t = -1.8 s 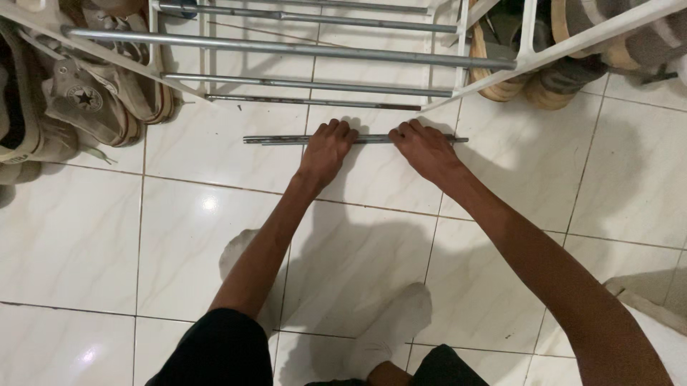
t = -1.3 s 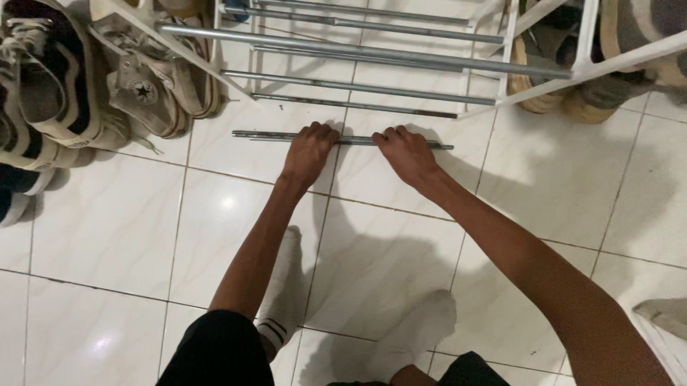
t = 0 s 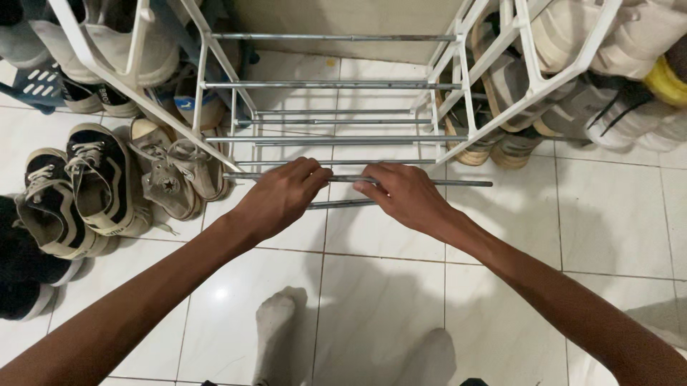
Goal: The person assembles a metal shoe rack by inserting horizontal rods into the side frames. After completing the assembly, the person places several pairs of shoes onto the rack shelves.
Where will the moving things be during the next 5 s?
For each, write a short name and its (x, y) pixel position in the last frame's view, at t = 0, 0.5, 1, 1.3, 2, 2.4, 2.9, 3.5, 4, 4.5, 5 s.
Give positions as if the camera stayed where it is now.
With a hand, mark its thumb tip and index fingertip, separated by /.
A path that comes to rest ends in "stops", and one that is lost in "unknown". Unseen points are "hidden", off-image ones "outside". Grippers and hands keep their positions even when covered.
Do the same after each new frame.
gray metal rod: (359, 179) (329, 154) (334, 124) (336, 99) (334, 47) (362, 16) outside outside outside outside outside
left hand: (316, 189)/(326, 175) (281, 168)/(287, 155) (299, 128)/(308, 120) (291, 113)/(308, 96) (257, 63)/(264, 38) (267, 37)/(277, 13) (226, 17)/outside (227, 6)/outside (228, 8)/outside (232, 12)/(221, 5) (248, 1)/outside
right hand: (356, 186)/(369, 183) (318, 164)/(335, 151) (326, 132)/(337, 123) (320, 112)/(327, 97) (288, 56)/(298, 47) (288, 33)/(287, 31) outside outside outside stops

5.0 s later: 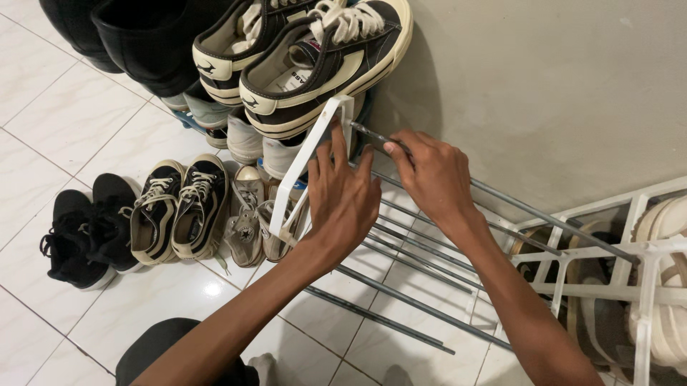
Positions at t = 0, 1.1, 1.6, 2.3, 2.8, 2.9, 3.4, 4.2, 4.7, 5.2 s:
gray metal rod: (492, 192) (487, 188) (492, 198) (472, 238) (474, 243) (475, 246) (471, 247) (486, 238) (488, 237) (483, 230)
left hand: (372, 181)/(366, 149) (381, 182)/(365, 149) (369, 178)/(361, 160) (352, 229)/(341, 215) (356, 230)/(340, 229) (349, 233)/(342, 225) (342, 229)/(341, 195) (370, 241)/(372, 210) (473, 275)/(496, 261) (604, 300)/(628, 295)
right hand: (389, 144)/(394, 143) (372, 140)/(376, 132) (372, 151)/(372, 141) (345, 187)/(348, 184) (346, 183)/(350, 186) (345, 183)/(348, 193) (332, 186)/(347, 186) (392, 202)/(410, 194) (518, 270)/(525, 237) (592, 328)/(635, 310)

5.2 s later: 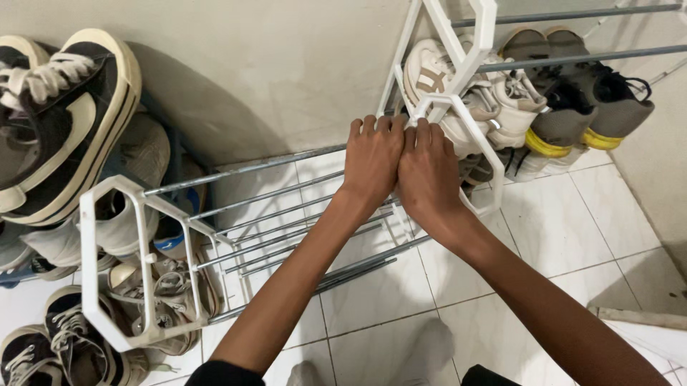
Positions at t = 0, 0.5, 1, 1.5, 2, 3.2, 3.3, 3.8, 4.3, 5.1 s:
gray metal rod: (281, 160) (294, 162) (300, 157) (299, 158) (293, 158) (300, 176) (300, 174) (301, 180) (306, 176) (309, 178)
left hand: (393, 145)/(399, 130) (406, 140)/(417, 122) (412, 131)/(423, 121) (402, 138)/(420, 119) (399, 138)/(404, 124) (423, 139)/(406, 143) (423, 138)/(407, 143) (424, 139)/(405, 150) (408, 146)/(396, 146) (403, 143)/(383, 156)
right hand: (401, 170)/(409, 137) (417, 172)/(429, 135) (415, 172)/(438, 136) (411, 175)/(436, 145) (402, 178)/(428, 137) (414, 174)/(419, 166) (413, 172)/(417, 162) (419, 172)/(422, 167) (411, 167)/(419, 154) (411, 166)/(428, 166)

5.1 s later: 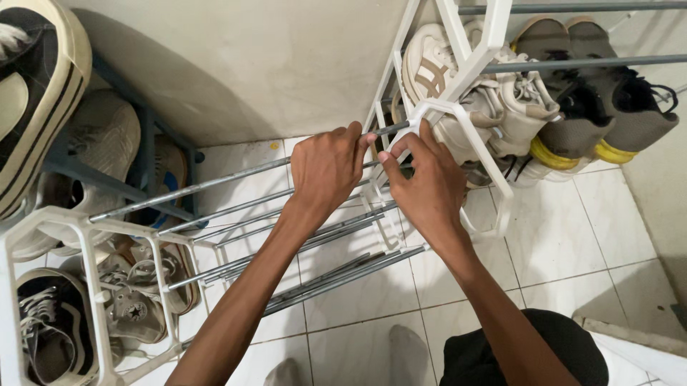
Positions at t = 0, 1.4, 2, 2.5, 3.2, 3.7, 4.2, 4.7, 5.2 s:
gray metal rod: (252, 172) (243, 50) stops
gray metal rod: (295, 281) (295, 281) (295, 281) (295, 281) (295, 281) (295, 281) (295, 281) (295, 281) (305, 266)
gray metal rod: hidden hidden (280, 283) (280, 283) (280, 283) (280, 283) (280, 283) (280, 283) (291, 269)
left hand: (372, 133)/(352, 147) (326, 280)/(308, 205) (308, 246)/(301, 182) (300, 219)/(288, 163) (302, 222)/(282, 166) (247, 249)/(233, 223) (220, 277)/(214, 254) (243, 280)/(236, 258) (267, 297)/(264, 284)
right hand: (380, 159)/(398, 159) (341, 278)/(330, 199) (324, 247)/(324, 178) (312, 219)/(316, 160) (304, 219)/(307, 170) (257, 256)/(252, 248) (231, 263)/(227, 260) (264, 276)/(264, 265) (294, 286)/(290, 277)

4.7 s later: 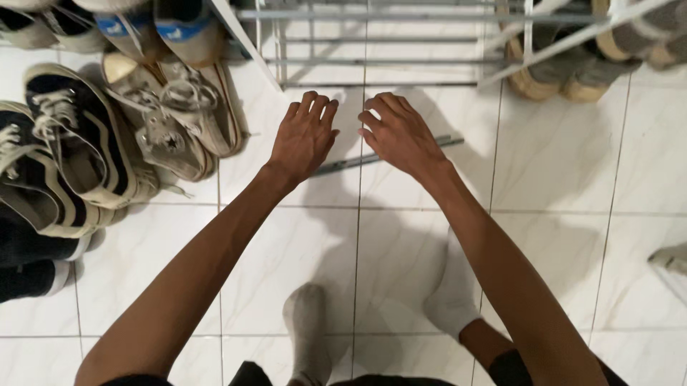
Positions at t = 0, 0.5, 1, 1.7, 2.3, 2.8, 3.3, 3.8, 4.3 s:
gray metal rod: (360, 161) (378, 153) (375, 151) (370, 133) (406, 79) outside outside outside outside
gray metal rod: (349, 161) (365, 151) (363, 153) (364, 134) (397, 77) outside outside outside outside
left hand: (333, 134)/(332, 103) (343, 170)/(343, 154) (336, 161)/(340, 147) (333, 149)/(344, 137) (364, 92)/(383, 78) outside outside outside outside
right hand: (363, 134)/(365, 120) (379, 164)/(376, 152) (384, 152)/(377, 149) (393, 141)/(386, 134) (445, 101)/(443, 86) (501, 7)/(505, 1) outside outside outside

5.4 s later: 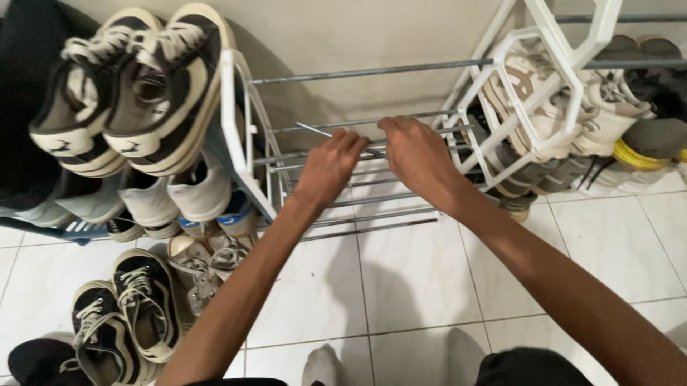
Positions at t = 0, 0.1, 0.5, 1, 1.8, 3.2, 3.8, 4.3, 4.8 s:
gray metal rod: (386, 157) (384, 155) (375, 155) (376, 147) (398, 139) (416, 98) (407, 115) (411, 101) (403, 108)
left hand: (352, 156)/(364, 141) (357, 158)/(365, 145) (357, 168)/(363, 165) (370, 162)/(376, 152) (321, 147)/(288, 105) (314, 147)/(282, 106) (311, 158)/(284, 103) (310, 142)/(278, 103) (308, 160)/(283, 105)
right hand: (391, 141)/(384, 126) (379, 135)/(373, 123) (319, 128)/(317, 127) (292, 133)/(294, 129) (305, 111)/(301, 107) (298, 117)/(296, 115) (295, 124)/(290, 112) (303, 120)/(294, 113) (293, 118)/(284, 120)

